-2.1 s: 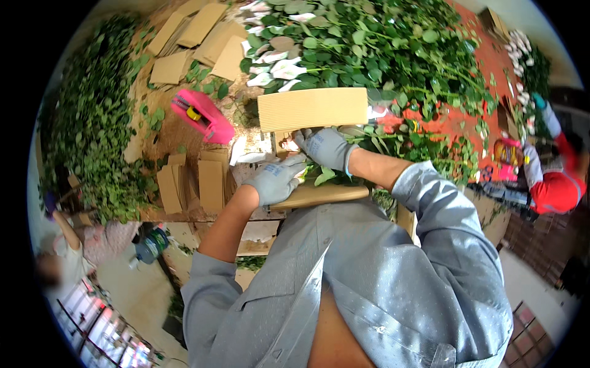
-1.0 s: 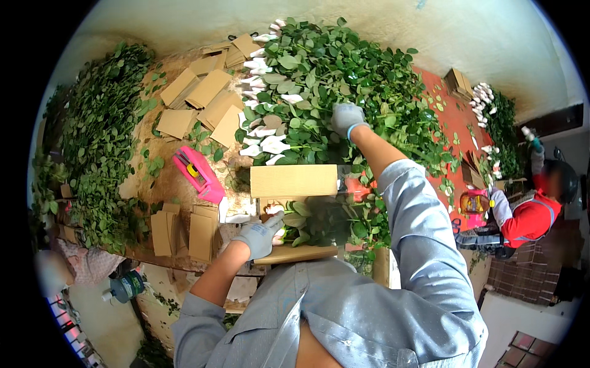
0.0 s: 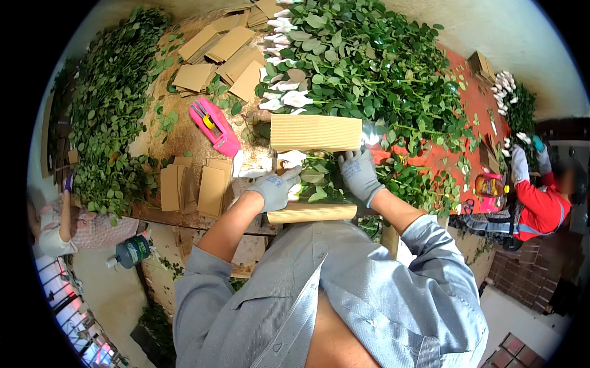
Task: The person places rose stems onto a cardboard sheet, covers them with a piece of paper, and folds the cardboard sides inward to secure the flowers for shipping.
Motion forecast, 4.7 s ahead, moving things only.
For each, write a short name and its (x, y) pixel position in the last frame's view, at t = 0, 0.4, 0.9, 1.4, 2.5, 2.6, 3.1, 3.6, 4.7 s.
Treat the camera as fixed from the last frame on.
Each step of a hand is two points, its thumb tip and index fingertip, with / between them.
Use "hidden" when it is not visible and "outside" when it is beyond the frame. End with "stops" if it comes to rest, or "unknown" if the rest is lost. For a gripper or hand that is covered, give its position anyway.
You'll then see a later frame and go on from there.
white mesh bud sleeve: (291, 158) (278, 166) hidden hidden (266, 164) stops
left hand: (285, 197)/(298, 180) (285, 195)/(296, 180) (288, 184)/(296, 168) (275, 165)/(278, 160) (288, 197)/(297, 178) (286, 198)/(297, 180) (283, 192)/(295, 177) (288, 183)/(293, 162) (283, 186)/(292, 163)
right hand: (345, 166)/(345, 159) (295, 166)/(298, 158) (302, 167)/(298, 155) (307, 167)/(301, 150) (301, 173)/(295, 151) (300, 175)/(293, 152) (298, 166)/(291, 153) (312, 168)/(307, 158) (368, 159)/(371, 148)

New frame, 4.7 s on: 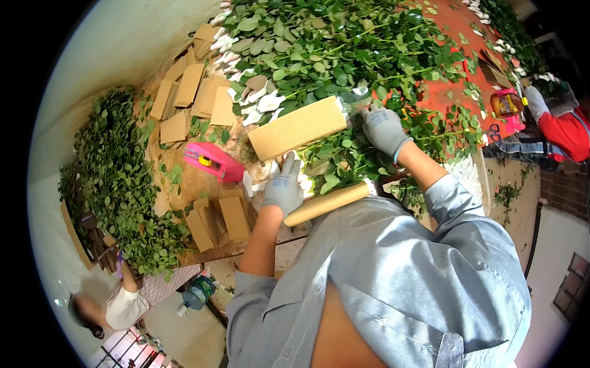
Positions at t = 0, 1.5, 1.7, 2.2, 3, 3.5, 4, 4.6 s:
large corrugated cardboard sheet: hidden (436, 151) (436, 155) (480, 184) (380, 137) (270, 106) (292, 110) (321, 105)
left hand: (295, 187)/(296, 162) (389, 227)/(393, 219) (406, 220)/(410, 213) (421, 220)/(428, 210) (354, 177)/(353, 155) (255, 169)/(258, 169) (291, 198)/(288, 195) (303, 191)/(296, 191)
right hand: (367, 126)/(365, 114) (419, 153)/(424, 156) (428, 163)/(429, 163) (490, 227)/(492, 225) unknown

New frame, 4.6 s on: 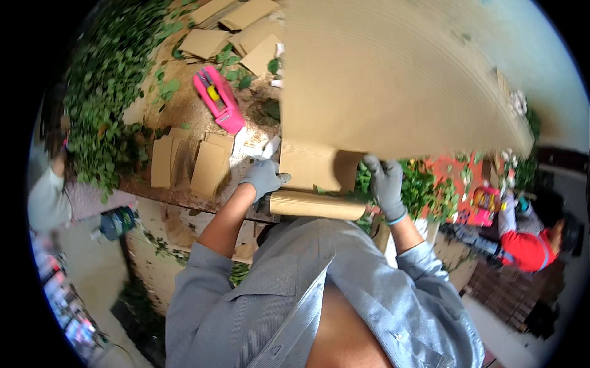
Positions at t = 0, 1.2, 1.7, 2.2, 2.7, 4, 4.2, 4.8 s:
large corrugated cardboard sheet: (360, 115) (330, 131) (327, 127) (325, 128) (330, 127) (327, 139) (331, 139) (323, 140)
bunch of white mesh bud sleeves: (258, 150) (259, 149) (251, 140) (258, 140) (242, 204) hidden hidden hidden
left hand: (288, 178)/(279, 174) (276, 168)/(266, 163) (258, 151)/(250, 143) (254, 149)/(249, 142) (237, 210)/(235, 197) (346, 127)/(327, 134) (340, 113)/(326, 111) (220, 176)/(206, 170)
right hand: (367, 157)/(367, 158) (305, 156)/(302, 147) (301, 155)/(299, 148) (301, 155)/(298, 148) (304, 155)/(301, 147) (301, 156)/(297, 146) (304, 157)/(300, 146) (314, 156)/(307, 144)

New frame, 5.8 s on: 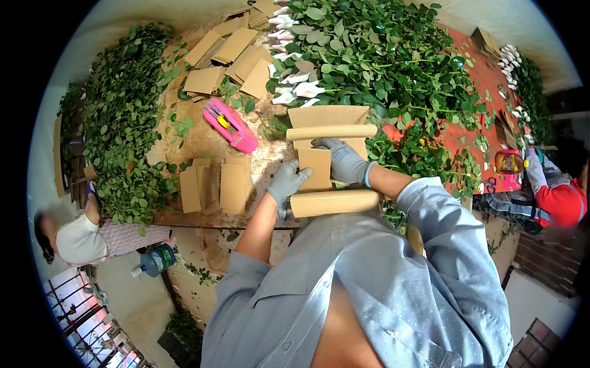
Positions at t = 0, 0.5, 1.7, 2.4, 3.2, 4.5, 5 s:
small cardboard divider: (314, 169) (316, 165) (319, 155) stops
long-stemmed pink rose: hidden hidden (374, 74) (389, 98) (387, 171) (383, 175) (384, 177)
white mesh bud sleeve: hidden hidden hidden (300, 95) (296, 174) (306, 188) (266, 197)
left hand: (311, 172)/(311, 167) (310, 165)/(305, 163) (318, 207)/(316, 194) (318, 206)/(315, 192) (312, 205)/(315, 189) (289, 193)/(283, 191) (269, 199)/(269, 201)
right hand: (325, 167)/(314, 149) (326, 155)/(334, 162) (355, 65)/(354, 58) (402, 106)/(398, 99) (310, 172)/(308, 167) (329, 184)/(320, 177) (326, 184)/(322, 181)

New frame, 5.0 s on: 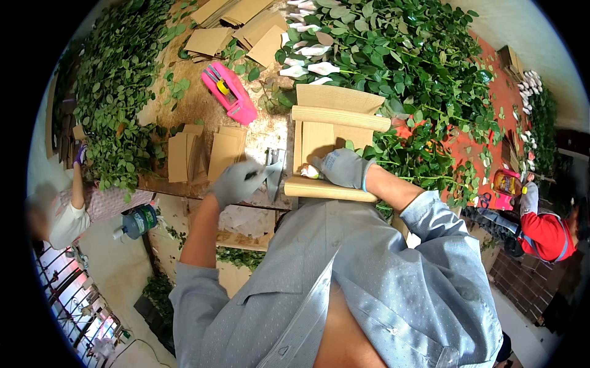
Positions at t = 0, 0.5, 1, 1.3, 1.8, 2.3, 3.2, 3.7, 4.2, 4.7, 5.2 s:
long-stemmed pink rose: hidden hidden hidden hidden hidden (389, 60) (388, 156) (388, 160) (382, 166) stops
white mesh bud sleeve: hidden hidden hidden hidden hidden hidden (312, 148) (311, 150) (305, 162) (276, 158) hidden
left hand: (260, 177)/(260, 179) (300, 156)/(304, 151) (297, 166)/(298, 153) (301, 170)/(301, 159) (302, 190)/(312, 177) (299, 191)/(310, 180) (309, 188)/(312, 177) (308, 190)/(314, 177) (301, 161)/(297, 153) (261, 161)/(256, 158) (303, 199)/(307, 173)
right hand: (323, 169)/(319, 164) (322, 168)/(320, 165) (323, 171)/(321, 166) (322, 171)/(318, 167) (316, 147)/(316, 141) (383, 55)/(383, 48) (408, 171)/(403, 154) (331, 156)/(324, 144) (323, 165)/(315, 154) (321, 161)/(314, 151) (316, 165)/(315, 159)

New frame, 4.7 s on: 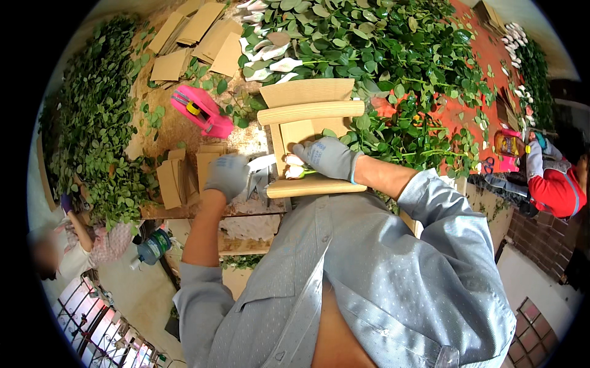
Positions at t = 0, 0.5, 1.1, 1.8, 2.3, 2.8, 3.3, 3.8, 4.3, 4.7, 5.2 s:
long-stemmed pink rose: hidden hidden hidden hidden hidden hidden hidden (372, 81) (406, 24) outside outside
left hand: (247, 169)/(243, 167) (292, 201)/(293, 173) (296, 200)/(298, 168) (292, 198)/(299, 171) (296, 193)/(299, 169) (293, 196)/(299, 173) (292, 195)/(298, 172) (292, 197)/(298, 171) (290, 192)/(299, 170) (291, 197)/(298, 172) (296, 198)/(301, 172)
right hand: (306, 158)/(298, 149) (301, 163)/(299, 157) (299, 160)/(299, 156) (351, 77)/(347, 60) (357, 72)/(352, 65) (357, 56)/(363, 49) (361, 108)/(373, 94) (367, 98)/(371, 87) (408, 24)/(407, 17) outside (354, 30)/(353, 26)

